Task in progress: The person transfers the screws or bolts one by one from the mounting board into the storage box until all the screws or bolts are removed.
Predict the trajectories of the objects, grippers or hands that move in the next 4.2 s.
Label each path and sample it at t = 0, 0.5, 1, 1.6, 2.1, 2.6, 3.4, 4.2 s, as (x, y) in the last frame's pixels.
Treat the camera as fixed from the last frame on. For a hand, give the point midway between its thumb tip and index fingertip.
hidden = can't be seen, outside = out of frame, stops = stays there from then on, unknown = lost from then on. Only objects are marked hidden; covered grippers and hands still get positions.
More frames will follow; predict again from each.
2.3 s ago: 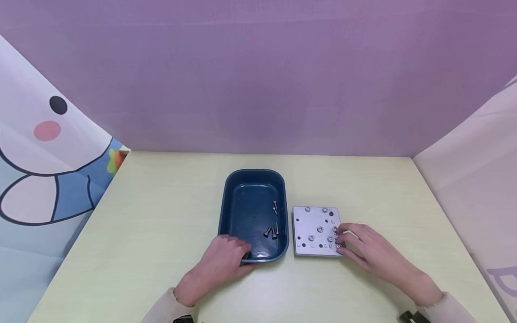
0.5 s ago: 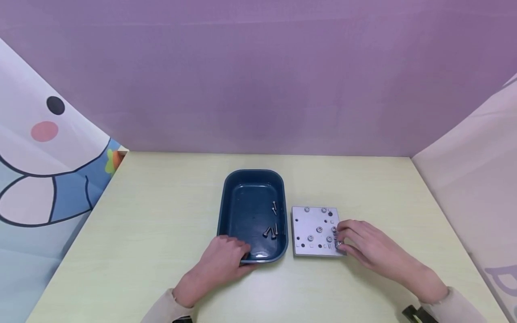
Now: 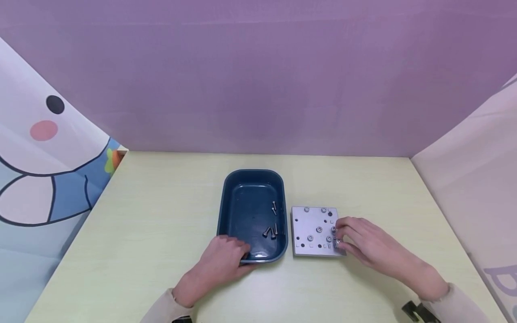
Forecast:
silver bolt: (337, 241) (330, 236) (319, 229) (305, 216) (289, 209) (276, 211) (274, 219) hidden
right hand: (336, 243) (329, 236) (317, 228) (303, 219) (284, 211) (274, 212) (270, 216) (263, 226)

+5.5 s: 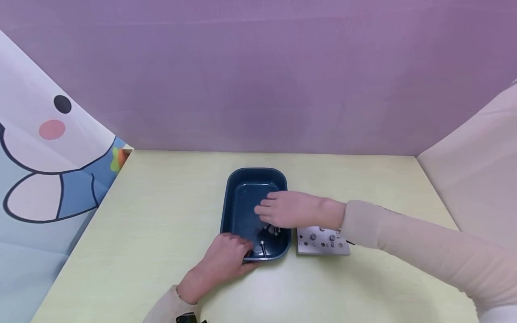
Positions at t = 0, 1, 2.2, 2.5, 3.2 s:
right hand: (267, 218) (303, 201) (333, 216) (333, 215) unknown

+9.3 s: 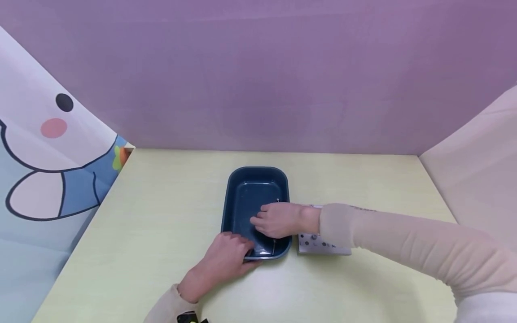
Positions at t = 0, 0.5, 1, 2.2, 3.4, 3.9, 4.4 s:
right hand: (260, 228) (261, 230) (267, 229) (290, 214) (314, 221) (318, 225) unknown

